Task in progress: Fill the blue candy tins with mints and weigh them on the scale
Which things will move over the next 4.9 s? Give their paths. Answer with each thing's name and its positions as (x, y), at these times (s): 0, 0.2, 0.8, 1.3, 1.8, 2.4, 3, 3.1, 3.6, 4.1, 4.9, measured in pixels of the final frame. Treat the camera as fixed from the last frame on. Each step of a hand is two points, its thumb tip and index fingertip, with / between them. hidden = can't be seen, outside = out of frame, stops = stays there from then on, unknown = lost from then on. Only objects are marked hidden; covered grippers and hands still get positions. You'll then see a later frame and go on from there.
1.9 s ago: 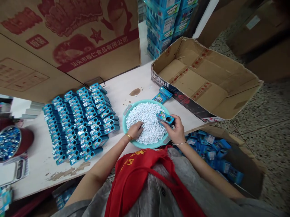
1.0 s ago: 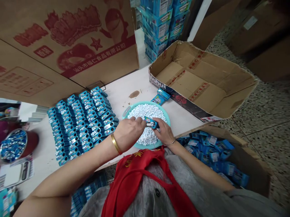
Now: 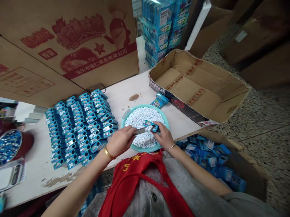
blue candy tin: (152, 127) (148, 129) (120, 136) (110, 136) stops
blue candy tin: (162, 98) (162, 98) (162, 98) (161, 98) (157, 91) (154, 124) (160, 125) (157, 125) (153, 127) (159, 126) (154, 128)
narrow metal scoop: (141, 131) (141, 129) (117, 134) (109, 137) (128, 142) (134, 135) (141, 127) (142, 126) (147, 124) (136, 128) (144, 127)
left hand: (135, 136)/(137, 134) (132, 134)/(134, 136) (116, 142)/(115, 136) (107, 141)/(105, 137) (123, 146)/(125, 144) (141, 134)/(141, 131) (138, 131)/(139, 127) (138, 130)/(139, 127) (139, 125)/(141, 126) (134, 131)/(135, 130) (139, 130)/(140, 127)
right hand: (153, 131)/(153, 123) (150, 132)/(149, 124) (148, 117)/(148, 108) (153, 105)/(147, 104) (153, 101)/(157, 91) (152, 125)/(153, 121) (157, 131)/(164, 118) (156, 131)/(161, 118) (151, 132)/(155, 119) (156, 132)/(163, 118) (154, 133)/(157, 120)

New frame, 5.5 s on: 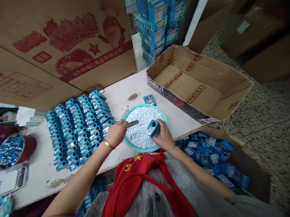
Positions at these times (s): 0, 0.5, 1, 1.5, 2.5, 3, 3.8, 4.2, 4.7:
blue candy tin: (154, 128) (159, 129) (153, 129) (156, 128) (154, 131) (156, 129) (155, 131) (153, 133) (140, 141)
narrow metal scoop: (132, 124) (138, 126) (144, 128) (133, 124) (144, 130) (133, 126) (140, 132) (147, 131) (138, 133)
left hand: (127, 129)/(128, 129) (140, 131)/(141, 128) (136, 132)/(138, 130) (127, 129)/(128, 129) (136, 132)/(139, 131) (128, 131)/(130, 130) (135, 136)/(137, 132) (137, 134)/(139, 135) (137, 143)/(133, 142)
right hand: (152, 134)/(157, 120) (154, 135)/(163, 121) (152, 135)/(155, 121) (154, 134)/(159, 121) (152, 136)/(155, 123) (153, 136)/(159, 121) (153, 137)/(158, 123) (148, 140)/(155, 124) (137, 145)/(141, 127)

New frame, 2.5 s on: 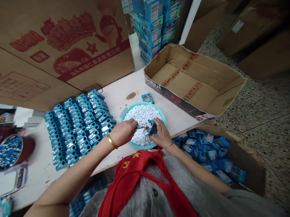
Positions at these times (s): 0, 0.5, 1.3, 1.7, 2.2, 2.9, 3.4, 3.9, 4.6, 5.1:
blue candy tin: (151, 128) (154, 126) (153, 128) (150, 130) (138, 138) (107, 146) stops
blue candy tin: (148, 98) (148, 98) (148, 98) (148, 98) (148, 98) (145, 99) (151, 101) (144, 122) (152, 123) (151, 125)
narrow metal scoop: (141, 127) (131, 123) (138, 129) (144, 127) (136, 130) (107, 145) (127, 135) (132, 132) (140, 125) (145, 124)
left hand: (134, 129)/(136, 128) (126, 129)/(128, 128) (133, 133)/(135, 129) (135, 130)/(137, 131) (136, 140)/(132, 139) (106, 150)/(104, 146) (123, 140)/(126, 137) (137, 128)/(139, 124) (134, 129)/(137, 125) (137, 126)/(141, 126)
right hand: (150, 133)/(152, 120) (150, 133)/(157, 118) (151, 134)/(155, 120) (146, 137)/(152, 121) (136, 142)/(138, 124) (142, 102)/(149, 96) (148, 101)/(152, 98) (143, 120)/(144, 118) (156, 127)/(155, 121) (153, 128)/(152, 122)

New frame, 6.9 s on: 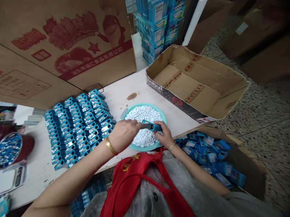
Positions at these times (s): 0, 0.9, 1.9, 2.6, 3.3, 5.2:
blue candy tin: (152, 126) (162, 123) (155, 125) (164, 124) (151, 126) (101, 153)
narrow metal scoop: (145, 126) (139, 129) (129, 123) (139, 126) hidden (99, 154)
shallow cardboard tray: (195, 84) (195, 84) (195, 84) (195, 84) (195, 84) (186, 87)
left hand: (135, 127)/(136, 128) (137, 131)/(138, 128) (125, 128)/(126, 127) (138, 129)/(140, 125) (136, 129)/(139, 127) (100, 161)/(96, 154)
right hand: (154, 130)/(154, 124) (161, 127)/(165, 122) (156, 129)/(158, 123) (162, 129)/(167, 124) (154, 131)/(154, 125) (190, 114)/(191, 113)

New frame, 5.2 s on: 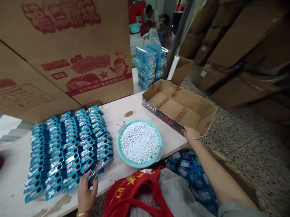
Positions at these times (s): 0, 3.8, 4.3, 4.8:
narrow metal scoop: (97, 171) (162, 125) stops
shallow cardboard tray: (178, 108) (152, 184) (205, 194) (204, 194)
right hand: (184, 130)/(184, 130) (127, 169)/(130, 170) (186, 183)/(188, 189) (181, 196)/(186, 207)

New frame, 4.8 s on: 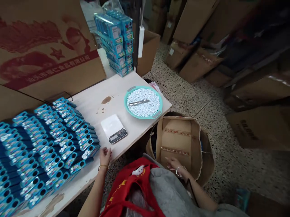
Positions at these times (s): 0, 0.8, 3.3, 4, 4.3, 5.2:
white digital scale: (114, 129) (114, 129) (114, 129) (114, 129) (117, 135) (123, 135)
left hand: (113, 147)/(108, 147) (109, 157)/(105, 153) unknown
right hand: (164, 156)/(168, 162) (153, 153)/(157, 154) (144, 150)/(136, 152) (139, 150)/(132, 150) (129, 139)/(128, 129) (137, 137)/(135, 130)

